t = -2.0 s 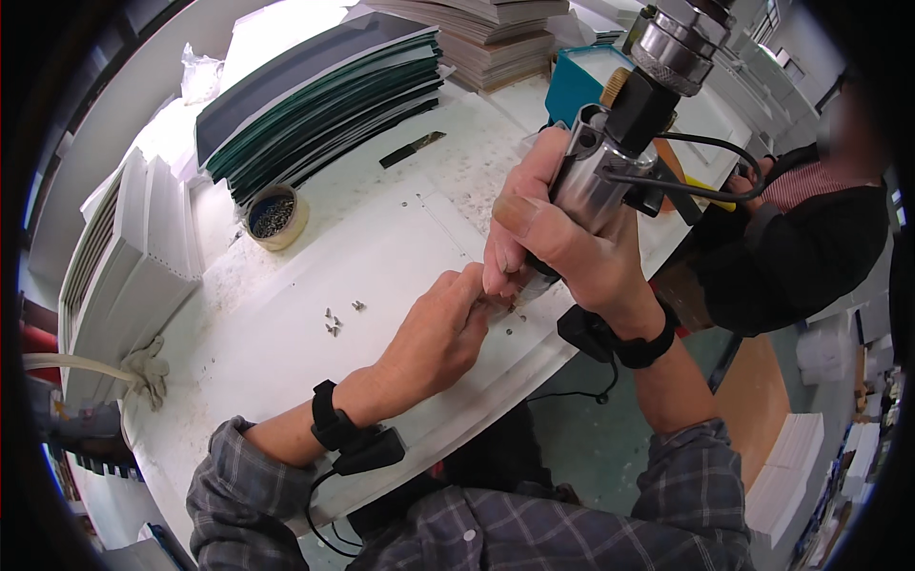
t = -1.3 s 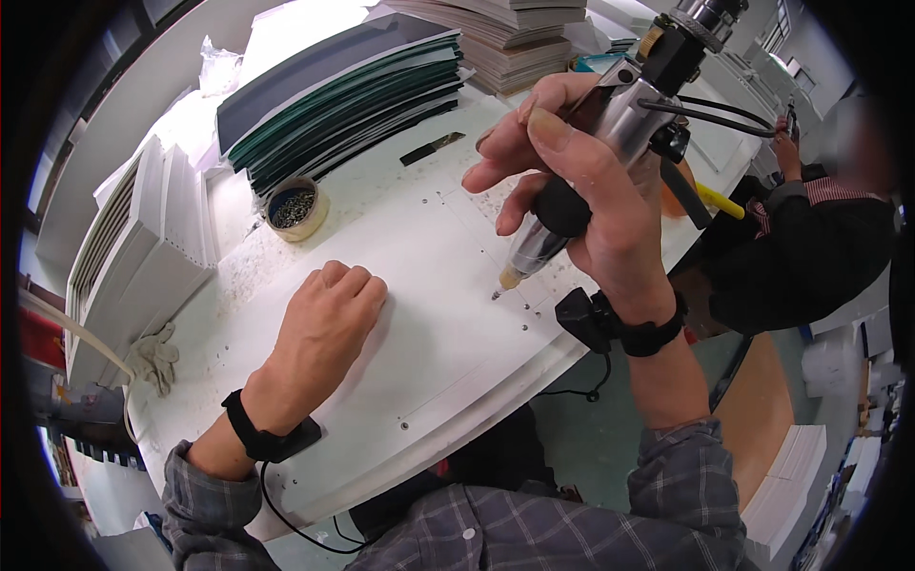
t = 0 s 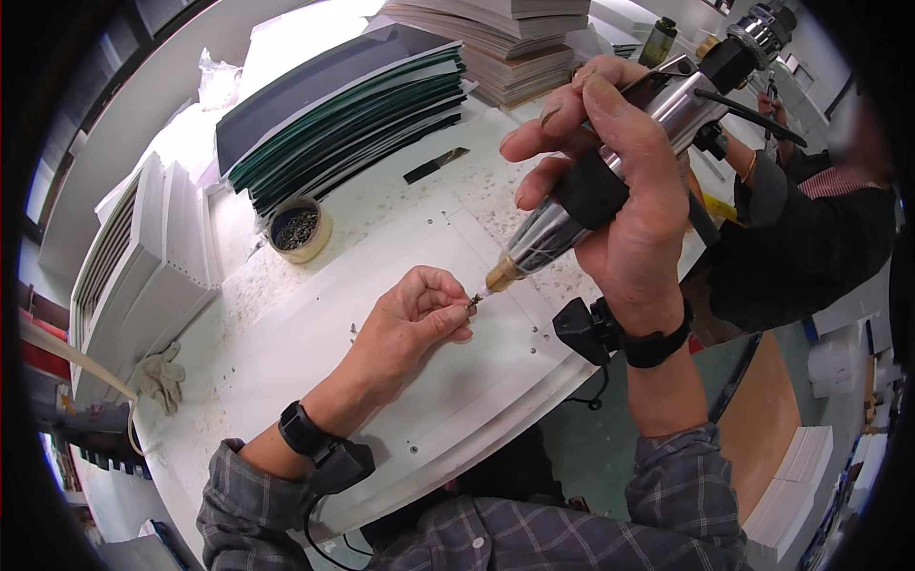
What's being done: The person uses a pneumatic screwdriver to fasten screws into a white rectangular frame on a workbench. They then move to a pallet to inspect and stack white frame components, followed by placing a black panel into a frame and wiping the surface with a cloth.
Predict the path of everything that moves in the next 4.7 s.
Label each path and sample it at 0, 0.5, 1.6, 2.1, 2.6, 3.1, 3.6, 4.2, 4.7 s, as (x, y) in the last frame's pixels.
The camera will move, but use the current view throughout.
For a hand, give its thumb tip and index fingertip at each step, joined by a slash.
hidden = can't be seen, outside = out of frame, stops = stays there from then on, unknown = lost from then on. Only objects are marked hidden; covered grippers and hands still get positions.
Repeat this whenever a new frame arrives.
silver pneumatic screwdriver: (635, 147) (616, 122) (498, 137) (583, 160) (608, 140) (581, 127) (567, 119) (473, 80) (456, 89)
small metal screw: (470, 305) (487, 277) stops
small metal screw: hidden hidden hidden (368, 326) (388, 306) (432, 289) (433, 288) (457, 223) (446, 221)
left hand: (464, 305)/(460, 294) (479, 282)/(478, 270) (449, 266)/(459, 241) (349, 333)/(355, 324) (376, 314)/(365, 304) (404, 286)/(401, 277) (411, 285)/(409, 274) (432, 226)/(440, 216) (426, 223)/(437, 207)
right hand: (610, 83)/(571, 86) (585, 68)/(556, 79) (422, 163)/(441, 162) (532, 111)/(509, 106) (595, 65)/(553, 74) (578, 51)/(533, 70) (552, 49)/(514, 75) (414, 63)/(413, 66) (401, 86)/(413, 98)

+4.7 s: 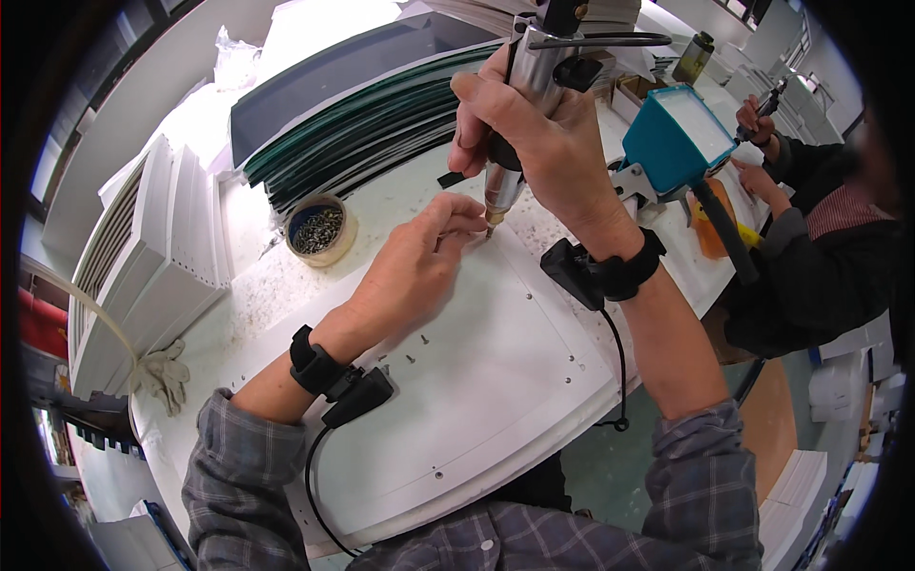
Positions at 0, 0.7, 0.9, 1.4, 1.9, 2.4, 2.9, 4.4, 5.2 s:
silver pneumatic screwdriver: (526, 97) (564, 106) (604, 97) (640, 372) (604, 490) (567, 515) (547, 570) outside (630, 337)
small metal screw: hidden (391, 358) (394, 357) (395, 410) (398, 464) (393, 467) (404, 472) (433, 473) (433, 473)
left hand: (464, 234)/(476, 217) (385, 367)/(383, 352) (383, 369)/(382, 360) (377, 374)/(375, 360) (382, 463)/(382, 454) (377, 465)/(390, 460) (393, 471)/(406, 465) (383, 411)/(371, 382) (376, 390)/(372, 373)
right hand: (464, 85)/(473, 100) (508, 83)/(492, 93) (562, 49)/(539, 62) (640, 301)/(586, 314) (674, 432)/(533, 412) (684, 460)/(504, 439) (613, 548)/(452, 526) outside/(298, 482) (658, 161)/(522, 184)

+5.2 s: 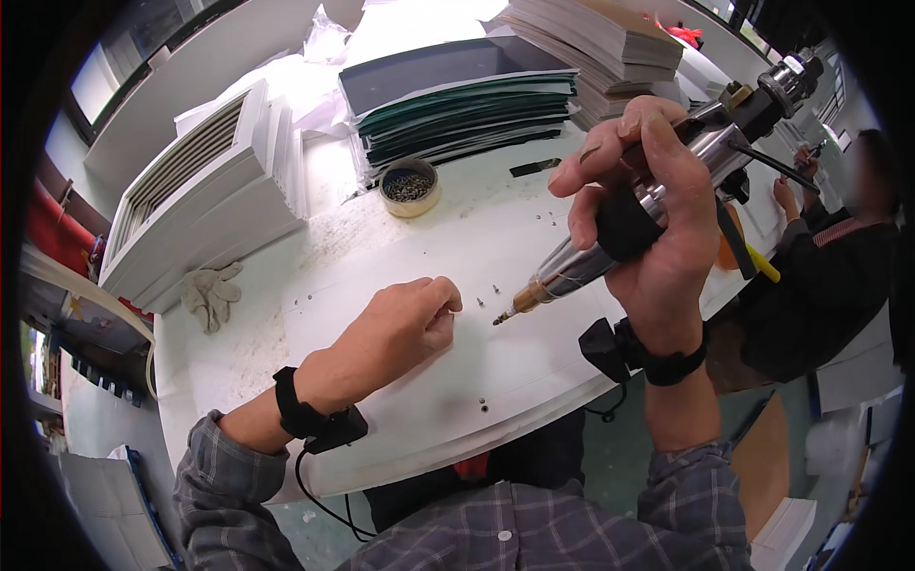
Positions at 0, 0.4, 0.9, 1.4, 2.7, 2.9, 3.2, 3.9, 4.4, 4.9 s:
silver pneumatic screwdriver: (665, 193) (608, 162) (565, 153) (545, 140) (413, 129) (407, 123) (518, 110) (596, 167) (405, 215) (350, 249)
small metal screw: (457, 310) (440, 298) (436, 290) (437, 287) (423, 252) (426, 253) (426, 253) (426, 253) (426, 253) hidden
small metal screw: (480, 303) (480, 303) (480, 303) (480, 303) (480, 303) (480, 303) (480, 303) (446, 316) (351, 367) (338, 380)
left hand: (441, 321)/(442, 306) (421, 284)/(426, 286) (412, 278)/(428, 287) (412, 272)/(427, 285) (398, 250)/(408, 236) (397, 249)/(405, 239) (452, 306)/(454, 289) (433, 326)/(431, 319) (347, 372)/(343, 361) (334, 385)/(331, 373)
right hand: (669, 119)/(621, 129) (623, 94)/(574, 106) (583, 88)/(536, 101) (546, 77)/(512, 94) (359, 134)/(376, 149) (351, 126)/(362, 141) (460, 70)/(433, 68) (607, 93)/(544, 72) (406, 108)/(352, 146) (332, 136)/(297, 177)

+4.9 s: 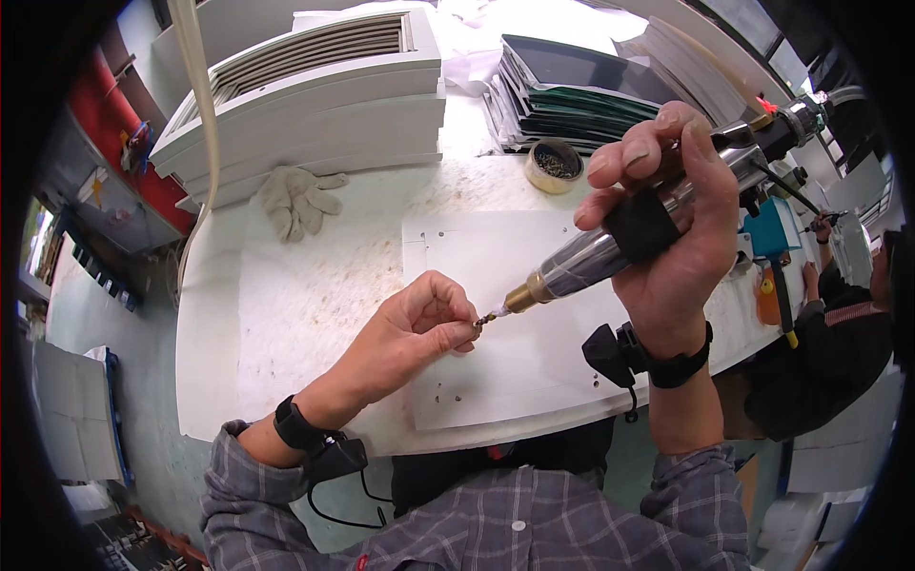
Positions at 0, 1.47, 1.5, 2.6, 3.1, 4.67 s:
silver pneumatic screwdriver: (679, 204) (466, 329) (466, 313) (788, 244) (779, 240) (763, 251)
small metal screw: (478, 324) (428, 398) (432, 399) hidden hidden (439, 382)
left hand: (467, 329)/(465, 316) (402, 381)/(420, 355) (401, 379)/(418, 353) (606, 282)/(604, 274) (573, 275)/(579, 268) (500, 266)/(501, 255)
right hand: (709, 126)/(654, 127) (359, 352)/(385, 348) (362, 345)/(387, 344) (788, 208)/(765, 185) (787, 196)/(758, 172) (783, 205)/(749, 184)

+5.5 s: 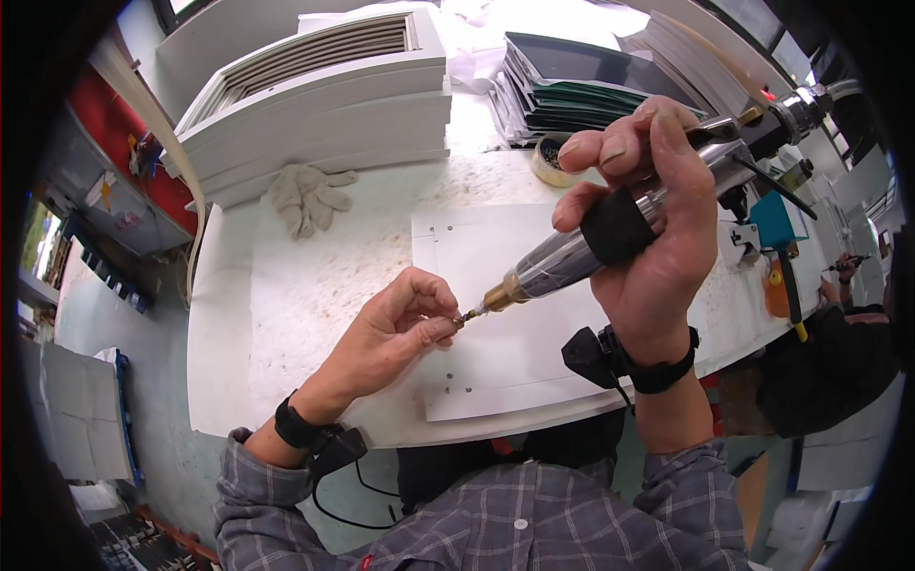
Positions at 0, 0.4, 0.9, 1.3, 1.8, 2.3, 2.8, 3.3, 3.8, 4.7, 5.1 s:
silver pneumatic screwdriver: (661, 200) (654, 199) (649, 196) (564, 157) (472, 158) (449, 174) (656, 92) (748, 158) (756, 169) (645, 148) (632, 142)
small metal screw: (459, 321) (459, 319) (459, 318) (446, 300) (453, 299) (441, 305) stops
left hand: (447, 322)/(449, 306) (447, 324)/(447, 305) (447, 323)/(445, 301) (431, 308)/(432, 289) (421, 311)/(435, 287) (406, 300)/(418, 274) (487, 196)/(484, 190) (549, 166)/(548, 163) (573, 153)/(565, 150) (449, 282)/(451, 283) (448, 281)/(454, 284)
right hand: (687, 118)/(633, 127) (678, 117)/(629, 130) (671, 113)/(620, 129) (532, 75)/(493, 108) (396, 135)/(402, 143) (371, 196)/(399, 199) (590, 52)/(556, 59) (742, 119)/(723, 121) (753, 125)/(733, 126) (657, 85)/(612, 91) (641, 80)/(603, 89)

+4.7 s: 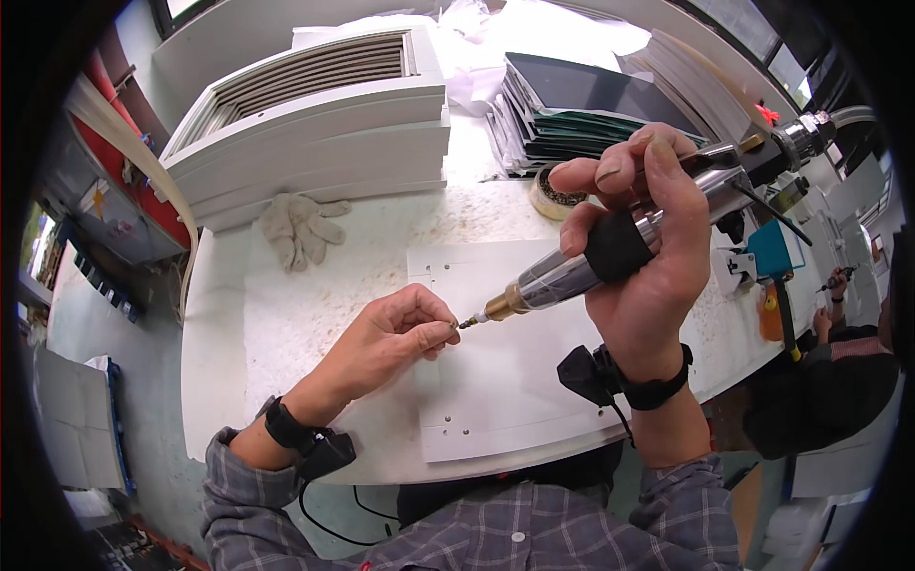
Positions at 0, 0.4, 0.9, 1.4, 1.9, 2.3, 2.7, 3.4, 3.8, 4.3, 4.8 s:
silver pneumatic screwdriver: (662, 220) (648, 212) (511, 147) (446, 143) (432, 160) (393, 161) (311, 254) (366, 268) (366, 268) (366, 268) hidden
white rectangular frame with backing panel: (569, 334) (569, 334) (569, 334) (569, 334) (569, 334) (569, 334) (569, 334) (572, 326) (573, 375) (623, 453) (655, 546)
small metal screw: (457, 327) (458, 323) (443, 285) (446, 272) (434, 281) (433, 279) hidden hidden hidden hidden hidden
left hand: (447, 326)/(448, 326) (445, 324)/(451, 326) (427, 296)/(435, 289) (411, 286)/(428, 279) (396, 276)/(410, 255) (379, 281)/(392, 261) (379, 404)/(387, 376) (419, 378)/(418, 313) (431, 388)/(427, 331) (592, 447)/(566, 401) (694, 478)/(694, 455)
right hand: (679, 146)/(630, 148) (662, 139)/(620, 145) (467, 89)/(443, 108) (394, 111)/(389, 127) (370, 154)/(395, 178) (321, 182)/(348, 199) (278, 298)/(279, 264) (676, 314)/(691, 298) (676, 417)/(694, 402) (690, 500)/(665, 489) outside

